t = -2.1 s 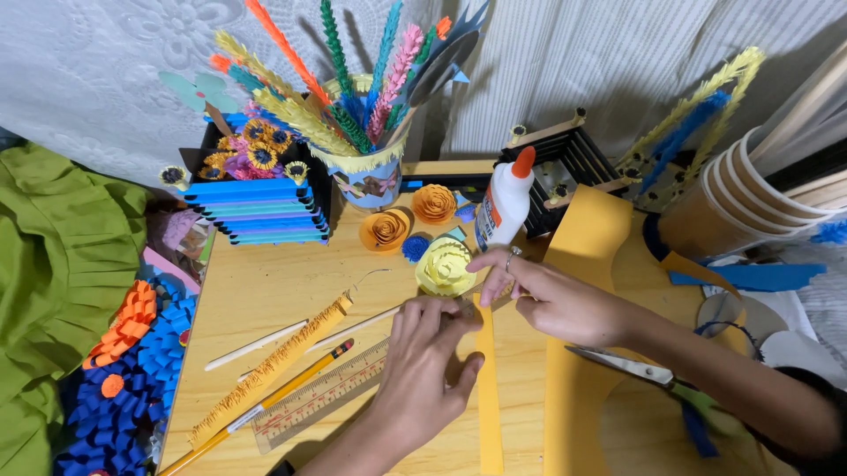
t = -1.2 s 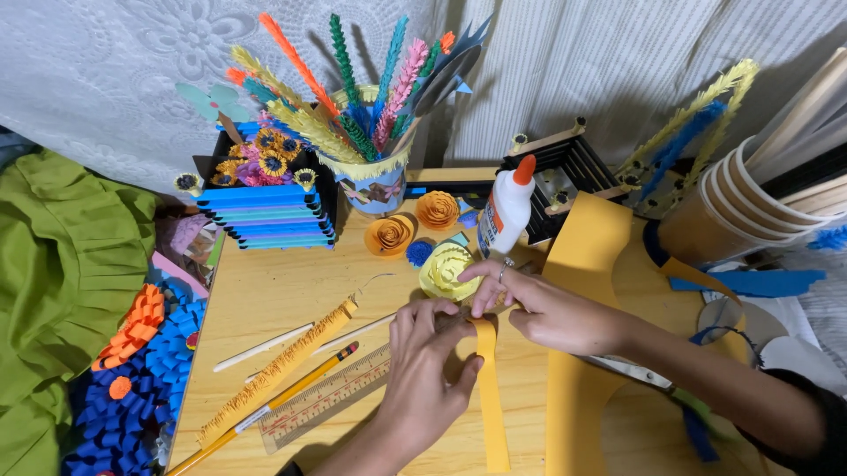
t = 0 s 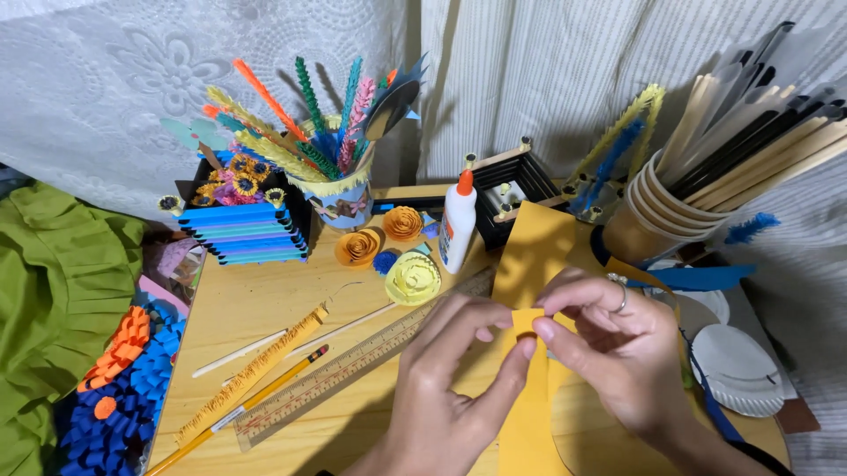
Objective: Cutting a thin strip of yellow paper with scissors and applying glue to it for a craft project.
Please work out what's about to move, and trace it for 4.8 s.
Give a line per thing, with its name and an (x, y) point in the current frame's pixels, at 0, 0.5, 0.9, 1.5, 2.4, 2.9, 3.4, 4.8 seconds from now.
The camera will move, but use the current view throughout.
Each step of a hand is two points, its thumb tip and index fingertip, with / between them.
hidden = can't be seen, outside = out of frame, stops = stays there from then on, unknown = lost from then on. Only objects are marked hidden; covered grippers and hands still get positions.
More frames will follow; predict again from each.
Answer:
thin yellow paper strip: (528, 346) (514, 336) (512, 341) (513, 343) (494, 314) (491, 346) (498, 361) (500, 358)
left hand: (526, 343)/(516, 335) (511, 345)/(519, 339) (512, 350)/(519, 336) (511, 353)/(521, 331) (490, 327)/(503, 324) (470, 317)/(471, 333) (477, 318)/(483, 334) (481, 315)/(484, 324)
right hand: (537, 327)/(538, 314) (517, 336)/(531, 329) (517, 354)/(525, 344) (515, 357)/(518, 350) (512, 352)/(506, 319) (520, 309)/(500, 290) (490, 352)/(480, 329) (493, 345)/(483, 333)

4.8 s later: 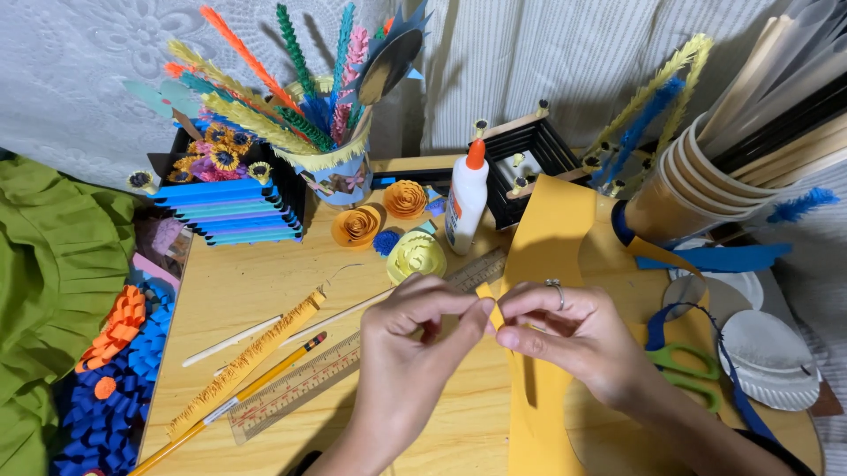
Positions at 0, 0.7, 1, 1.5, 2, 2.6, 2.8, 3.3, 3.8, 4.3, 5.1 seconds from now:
thin yellow paper strip: (511, 354) (511, 351) (514, 351) (495, 333) (501, 327) (492, 317) (492, 317) (490, 309) (481, 312) (485, 296) (462, 279)
left hand: (490, 308)/(493, 319) (486, 304)/(491, 319) (504, 317)/(504, 318) (484, 300)/(484, 324) (494, 308)/(493, 308) (487, 302)/(486, 314) (487, 305)/(486, 315) (499, 311)/(496, 316) (487, 303)/(484, 317) (496, 307)/(495, 314) (473, 291)/(469, 301)
right hand: (503, 338)/(492, 324) (498, 336)/(494, 337) (504, 330)/(493, 324) (494, 342)/(486, 334) (499, 332)/(487, 335) (495, 336)/(484, 332) (498, 335)/(486, 331) (497, 334)/(485, 327) (493, 337)/(481, 335) (497, 332)/(485, 325) (487, 333)/(483, 340)

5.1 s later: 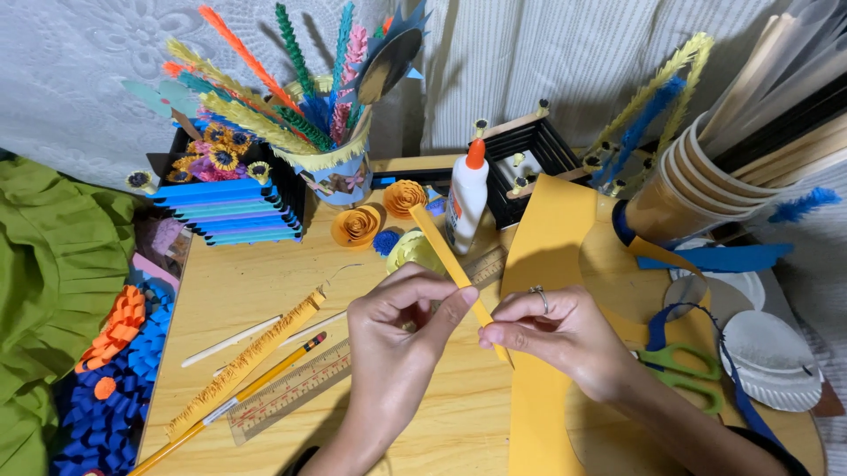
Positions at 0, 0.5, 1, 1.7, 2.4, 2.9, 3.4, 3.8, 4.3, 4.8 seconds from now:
thin yellow paper strip: (462, 280) (468, 265) (464, 263) (452, 249) (434, 262) (417, 277) (412, 292) (428, 262) (464, 295) (461, 244)
left hand: (473, 293)/(468, 302) (492, 310)/(495, 316) (496, 310)/(496, 322) (485, 302)/(485, 310) (444, 274)/(456, 267) (398, 249)/(408, 232) (361, 233)/(370, 220) (409, 258)/(411, 246) (495, 351)/(511, 332) (489, 310)/(486, 309)
right hand: (486, 334)/(483, 342) (494, 326)/(482, 327) (492, 324)/(482, 324) (486, 315)/(480, 318) (469, 334)/(465, 335) (462, 349)/(461, 353) (461, 354)/(462, 361) (474, 339)/(470, 339) (523, 374)/(509, 372) (506, 325)/(488, 308)

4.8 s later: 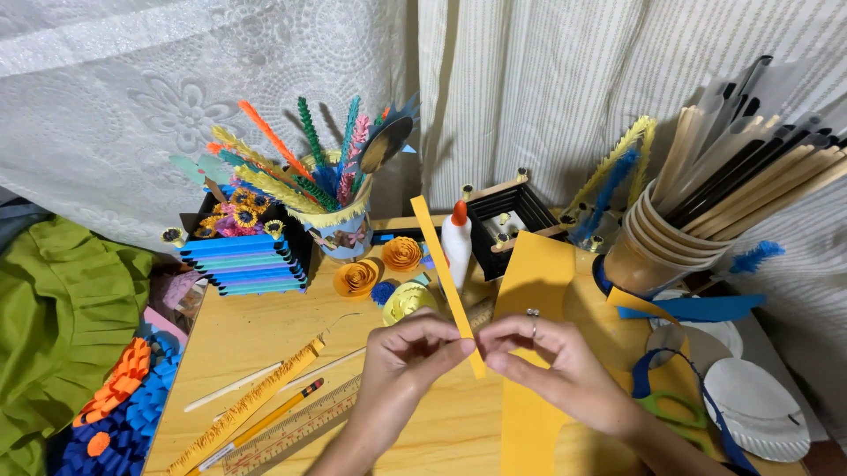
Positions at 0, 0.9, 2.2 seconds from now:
thin yellow paper strip: (449, 287) (438, 319) (463, 420)
left hand: (474, 346)/(470, 344) (446, 320)/(451, 316) (466, 350)/(461, 341)
right hand: (490, 360)/(474, 346) (471, 373)/(475, 381) (475, 397)/(515, 399)

